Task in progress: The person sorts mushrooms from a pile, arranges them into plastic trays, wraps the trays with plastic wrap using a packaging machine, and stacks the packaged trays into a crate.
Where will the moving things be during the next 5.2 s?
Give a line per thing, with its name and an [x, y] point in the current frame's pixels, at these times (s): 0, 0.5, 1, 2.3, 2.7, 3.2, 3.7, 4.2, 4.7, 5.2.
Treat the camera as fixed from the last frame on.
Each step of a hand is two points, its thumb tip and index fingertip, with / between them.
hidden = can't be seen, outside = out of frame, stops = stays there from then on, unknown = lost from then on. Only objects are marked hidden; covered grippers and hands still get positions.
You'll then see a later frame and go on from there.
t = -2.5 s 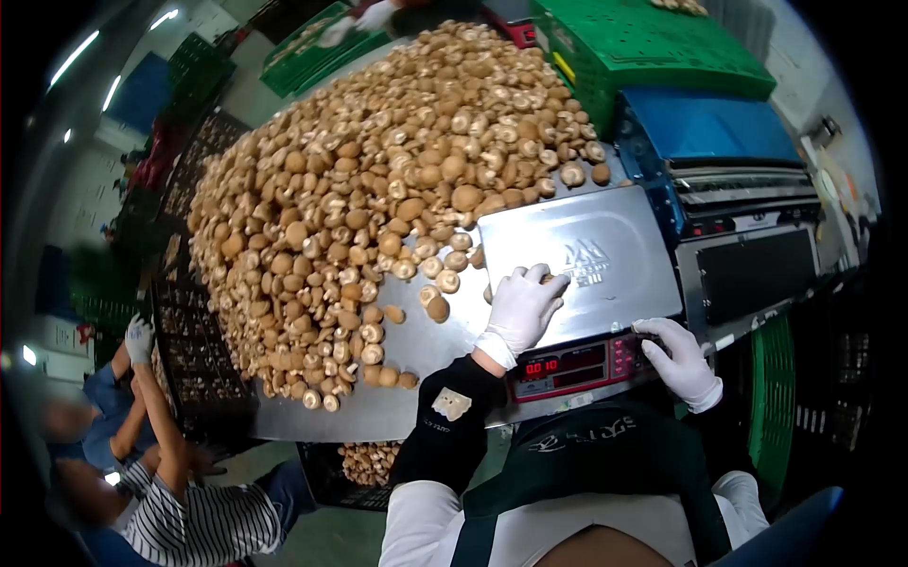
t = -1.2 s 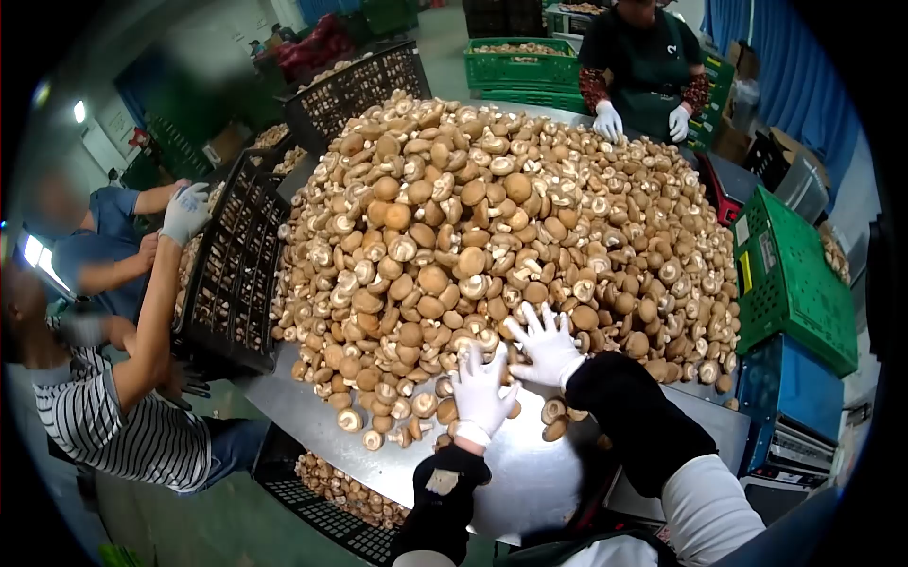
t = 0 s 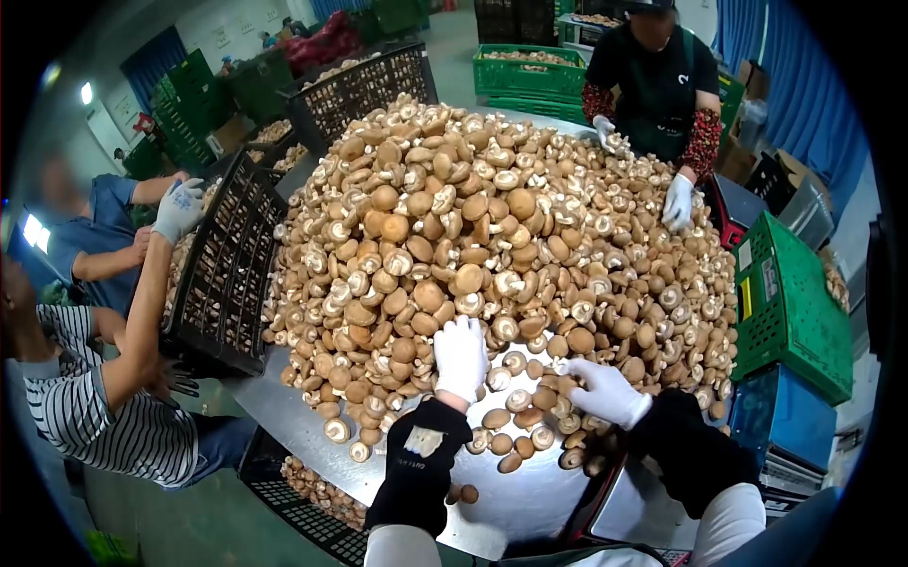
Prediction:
left hand: [478, 338]/[473, 328] [523, 428]/[530, 403] [362, 505]/[372, 506] [467, 505]/[428, 464] [505, 481]/[470, 423] [587, 412]/[556, 357] [640, 335]/[627, 282] [698, 299]/[692, 237] [588, 258]/[586, 250] [594, 325]/[580, 317]
right hand: [570, 390]/[565, 371] [597, 465]/[593, 440] [562, 494]/[552, 480] [581, 391]/[582, 377] [578, 446]/[566, 406] [608, 402]/[592, 359] [649, 356]/[647, 314] [697, 293]/[710, 257] [693, 372]/[693, 336] [660, 366]/[653, 354]

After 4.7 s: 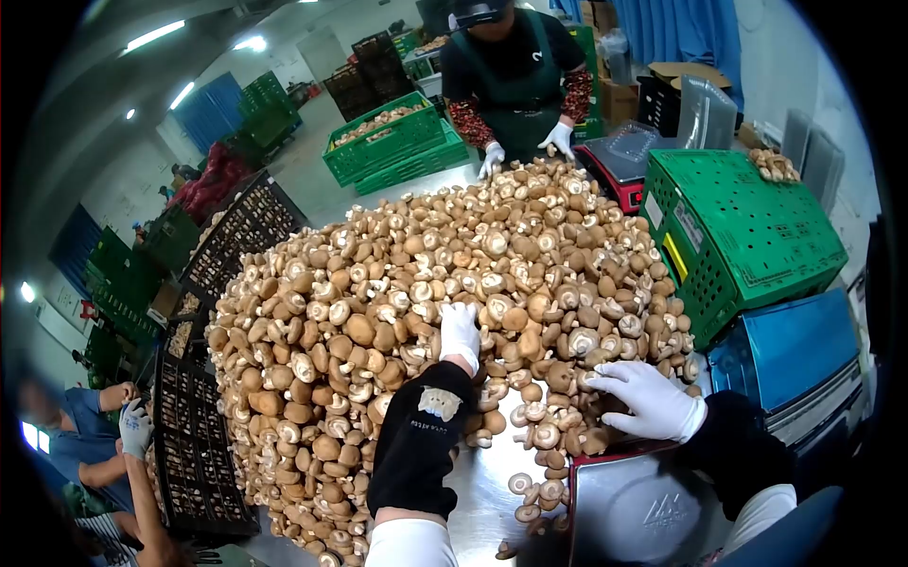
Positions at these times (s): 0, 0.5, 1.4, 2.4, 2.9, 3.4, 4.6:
small dark brown mushroom: hidden [501, 553] [501, 553] [501, 553] [501, 553] [501, 553] [519, 472]
left hand: [468, 331]/[465, 321] [474, 418]/[455, 417] [469, 565]/[481, 564] outside outside outside [521, 480]/[503, 444]
right hand: [609, 418]/[594, 380] [568, 427]/[558, 414] [563, 392]/[540, 383] outside outside outside [537, 476]/[537, 468]

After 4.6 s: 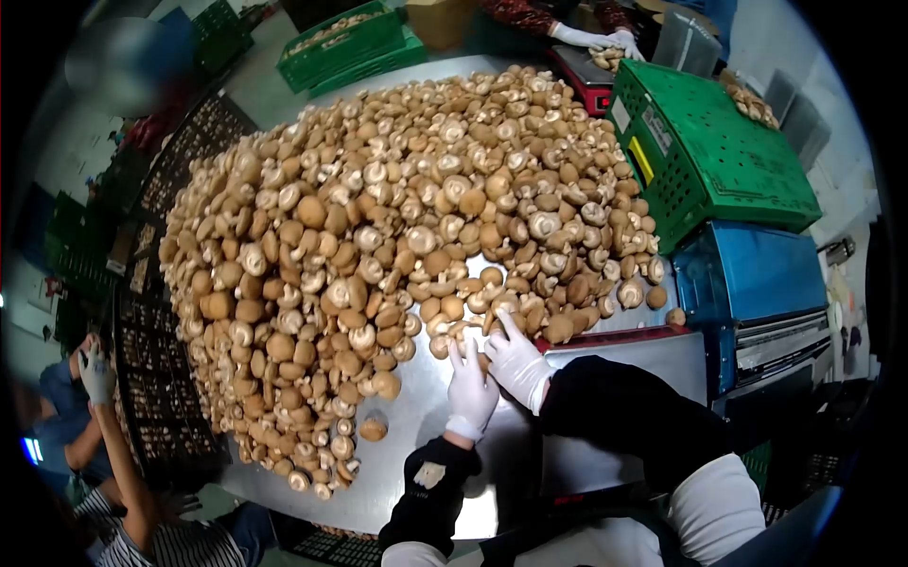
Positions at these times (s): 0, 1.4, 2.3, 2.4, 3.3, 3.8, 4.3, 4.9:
round brown mushroom: hidden hidden [526, 330] [516, 379] hidden hidden hidden hidden
left hand: [485, 373]/[464, 332] [471, 374]/[460, 337] [535, 349]/[524, 306] [521, 403]/[512, 356] [339, 508]/[346, 496] [354, 477]/[320, 470] [315, 476]/[296, 467] [341, 450]/[325, 440]
right hand: [501, 367]/[501, 360] [651, 386]/[651, 366] [652, 386]/[652, 368] [652, 385]/[653, 369] [638, 308]/[611, 297] [635, 407]/[626, 391] [629, 412]/[621, 402] [630, 411]/[621, 401]

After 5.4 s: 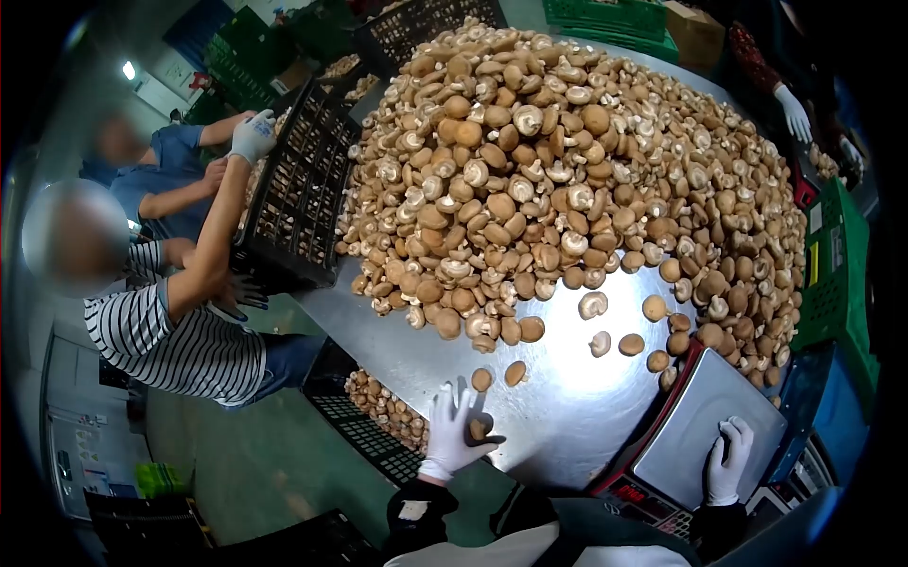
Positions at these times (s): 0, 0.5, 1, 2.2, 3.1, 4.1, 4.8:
left hand: [492, 436]/[461, 386] [541, 358]/[527, 322] [530, 416]/[506, 354] [610, 392]/[591, 316] [726, 260]/[721, 204] [603, 228]/[593, 185] [661, 254]/[669, 235]

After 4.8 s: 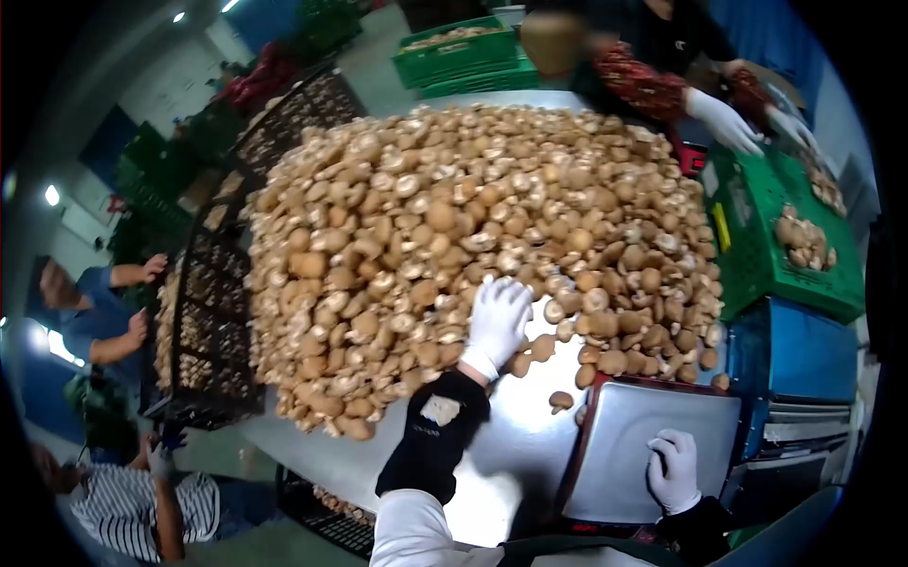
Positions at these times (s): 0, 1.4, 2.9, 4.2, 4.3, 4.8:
round brown mushroom: hidden [511, 249] [527, 540] hidden hidden hidden
left hand: [527, 311]/[530, 290] [520, 227]/[525, 234] [535, 554]/[526, 524] [517, 396]/[505, 371] [527, 415]/[519, 392] [480, 489]/[439, 451]
right hand: [657, 458]/[655, 448] [654, 459]/[653, 449] [540, 543]/[530, 525] [502, 355]/[487, 331] [513, 374]/[491, 357] [527, 354]/[529, 350]

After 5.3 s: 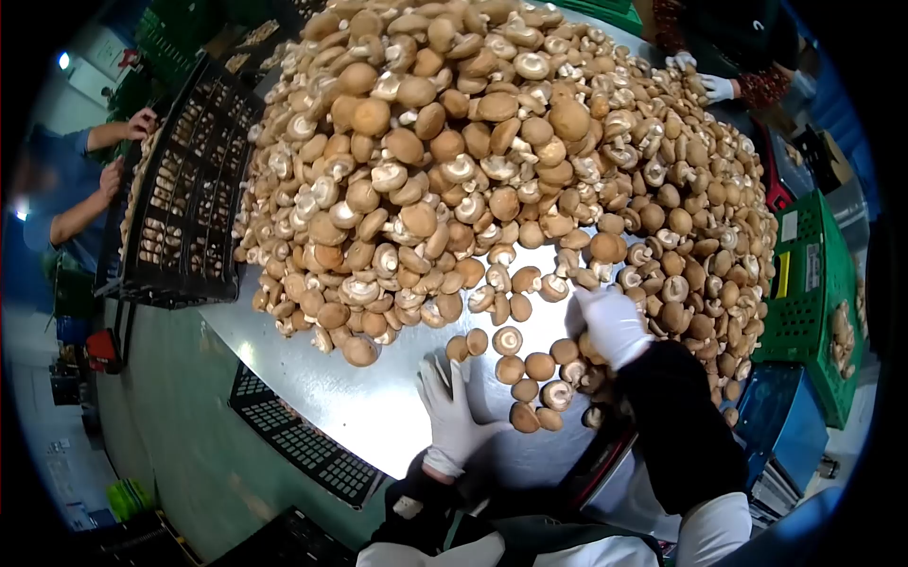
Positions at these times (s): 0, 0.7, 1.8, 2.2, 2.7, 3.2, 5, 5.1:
tan mushroom: hidden hidden hidden [605, 514] [611, 446] hidden hidden hidden
left hand: [513, 423]/[450, 359] [538, 313]/[522, 272] [636, 349]/[643, 333] [588, 522]/[605, 512] [607, 479]/[606, 424] [482, 507]/[493, 519] [577, 324]/[598, 300] [634, 292]/[626, 244]
right hand: [593, 315]/[580, 293] [684, 444]/[685, 434] [635, 565]/[636, 556] [609, 556]/[616, 530] [589, 542]/[587, 523] [586, 538]/[583, 524] [618, 513]/[616, 512] [618, 515]/[617, 514]

